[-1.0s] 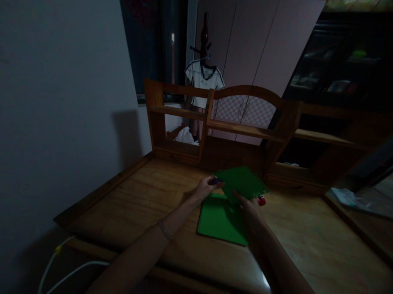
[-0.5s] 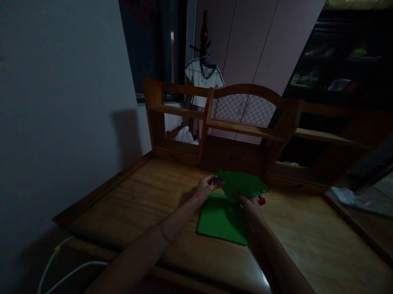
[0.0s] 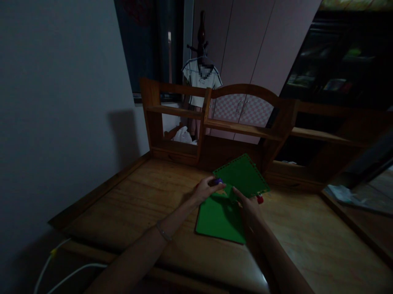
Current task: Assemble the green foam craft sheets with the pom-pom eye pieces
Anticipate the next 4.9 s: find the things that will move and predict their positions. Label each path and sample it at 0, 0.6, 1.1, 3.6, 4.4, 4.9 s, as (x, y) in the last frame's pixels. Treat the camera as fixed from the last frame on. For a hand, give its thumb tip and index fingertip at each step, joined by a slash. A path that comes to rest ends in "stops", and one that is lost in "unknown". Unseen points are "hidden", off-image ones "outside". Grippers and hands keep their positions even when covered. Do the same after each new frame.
left hand: (224, 185)/(221, 183) (226, 188)/(223, 185) (225, 186)/(222, 183) (224, 185)/(221, 183) (225, 186)/(222, 184) (217, 176)/(220, 181)

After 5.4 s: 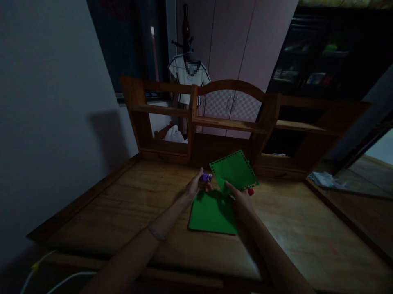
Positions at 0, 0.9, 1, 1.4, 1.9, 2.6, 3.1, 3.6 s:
green sheet with punched border: (233, 171) (242, 171) (243, 171) (247, 170) (254, 172) (257, 173) stops
left hand: (201, 169)/(210, 182) (201, 170)/(205, 186) (201, 170)/(204, 187) (202, 171)/(203, 188) (202, 172)/(206, 184) (202, 170)/(206, 179) (206, 173)/(206, 177) (211, 178)/(210, 170)

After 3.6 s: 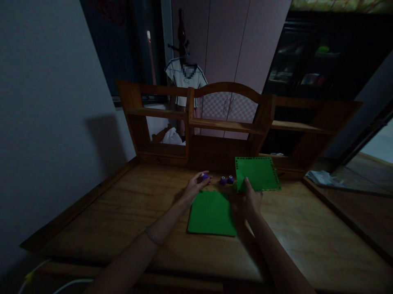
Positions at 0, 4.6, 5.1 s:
green sheet with punched border: (257, 174) (269, 178) (278, 179)
small purple craft punch: (203, 177) (206, 186) (206, 185)
left hand: (209, 179)/(208, 172) (208, 181)/(208, 182) (207, 179)/(206, 188)
right hand: (248, 180)/(247, 181) (257, 181)/(255, 182) (266, 181)/(265, 184)

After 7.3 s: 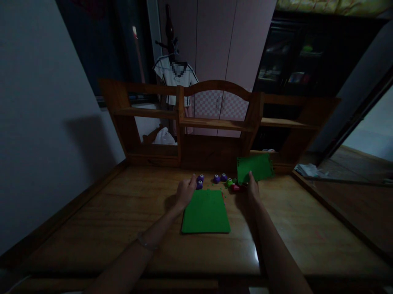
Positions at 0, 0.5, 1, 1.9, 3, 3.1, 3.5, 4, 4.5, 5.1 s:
green sheet with punched border: (256, 168) (267, 170) (264, 168) (257, 166) (232, 168) (230, 169) (226, 169) (223, 173) stops
small lime green craft punch: (230, 183) (230, 183) (218, 179) (194, 172) (203, 180) stops
left hand: (196, 176)/(195, 190) (220, 181)/(224, 176) (238, 182)/(235, 182) (199, 171)/(196, 164) (205, 183)/(206, 176) (205, 184)/(206, 176) (202, 179)/(205, 179) (202, 178)/(205, 182) (202, 178)/(204, 181) (204, 181)/(203, 180)

